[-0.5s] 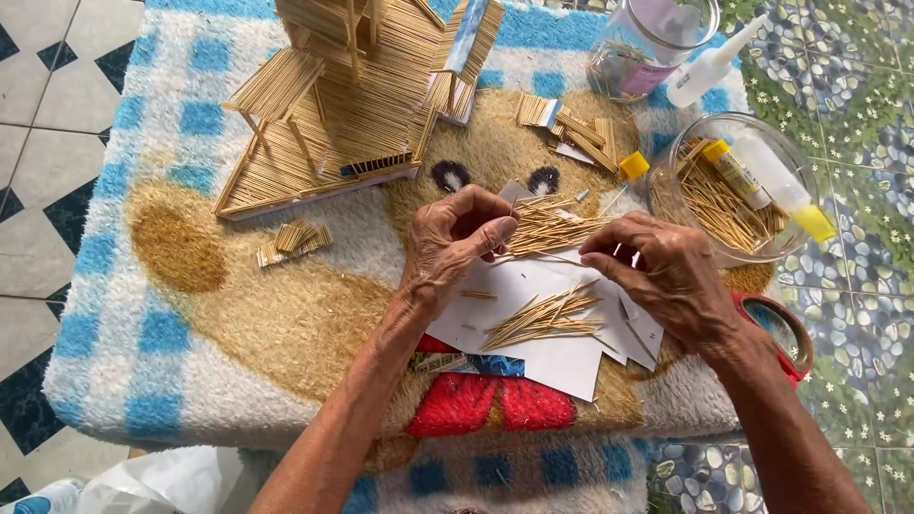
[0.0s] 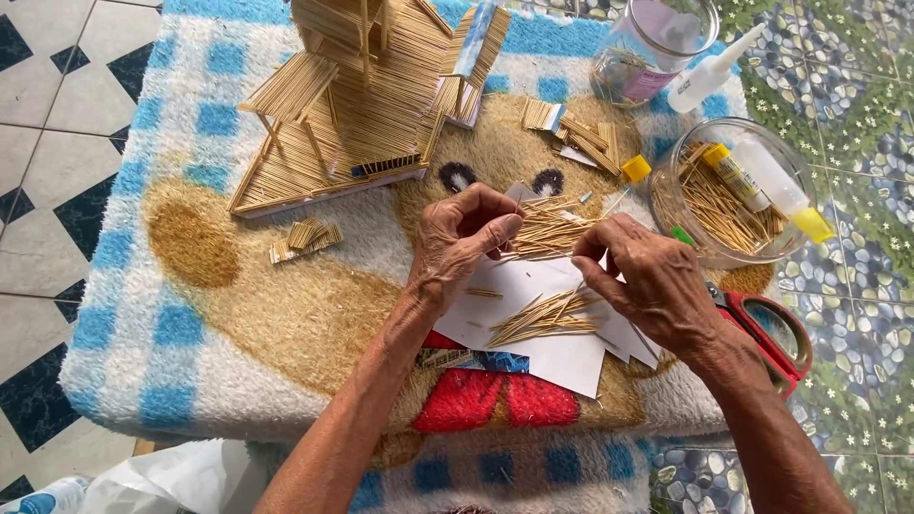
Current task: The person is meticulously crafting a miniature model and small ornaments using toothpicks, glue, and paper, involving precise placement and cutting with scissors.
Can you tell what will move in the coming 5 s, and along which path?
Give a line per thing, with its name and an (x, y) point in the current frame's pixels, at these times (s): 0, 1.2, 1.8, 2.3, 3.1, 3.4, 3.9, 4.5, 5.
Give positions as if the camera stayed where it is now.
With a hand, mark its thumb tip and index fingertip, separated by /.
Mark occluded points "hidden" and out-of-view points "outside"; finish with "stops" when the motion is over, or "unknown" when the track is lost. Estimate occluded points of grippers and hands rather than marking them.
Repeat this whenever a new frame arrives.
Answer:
thin wooden toothpick: (511, 236) outside outside outside (411, 336) (413, 332) (415, 323) (483, 434) outside
short toothpick piece: (578, 264) (569, 497) outside (562, 465) (501, 304) (480, 308) stops
left hand: (523, 220)/(520, 216) outside outside outside/(504, 503) (413, 332)/(410, 328) (416, 336)/(414, 332) (416, 332)/(414, 327) (484, 468)/(476, 442) outside
right hand: (582, 263)/(588, 260) outside/(599, 502) outside (581, 476)/(585, 449) (516, 309)/(522, 304) (498, 305)/(503, 307) (499, 298)/(509, 296) (499, 449)/(506, 438) outside/(533, 476)

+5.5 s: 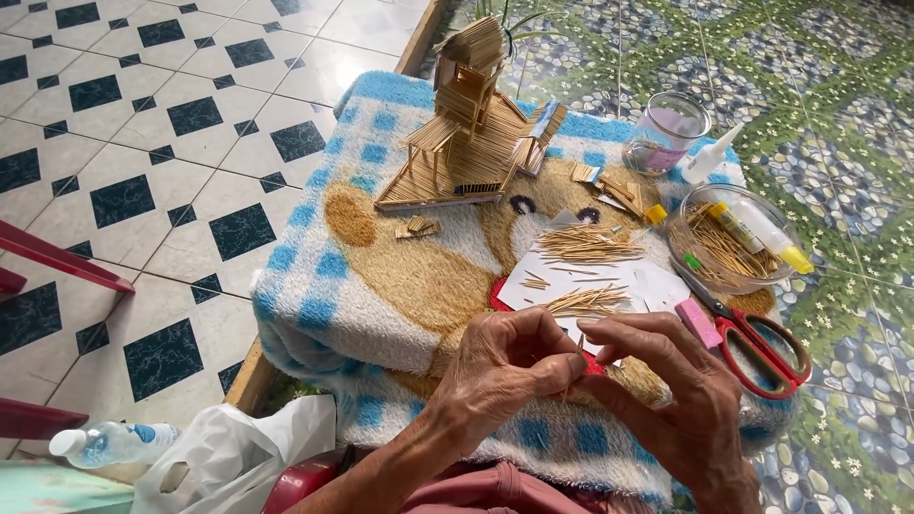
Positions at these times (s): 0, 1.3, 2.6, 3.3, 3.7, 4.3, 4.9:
thin wooden toothpick: (576, 360) (594, 353) (579, 346) (578, 356) (576, 357) stops
left hand: (581, 366)/(568, 370) (590, 367)/(589, 365) (573, 351)/(570, 352) (566, 356)/(564, 356) (576, 358)/(562, 361) (555, 357)/(566, 356) (548, 354)/(558, 353)
right hand: (577, 382)/(587, 329) (602, 359)/(596, 349) (581, 358)/(582, 362) (585, 367)/(590, 363) (585, 365)/(586, 359) (584, 364)/(588, 358) (575, 364)/(583, 360)

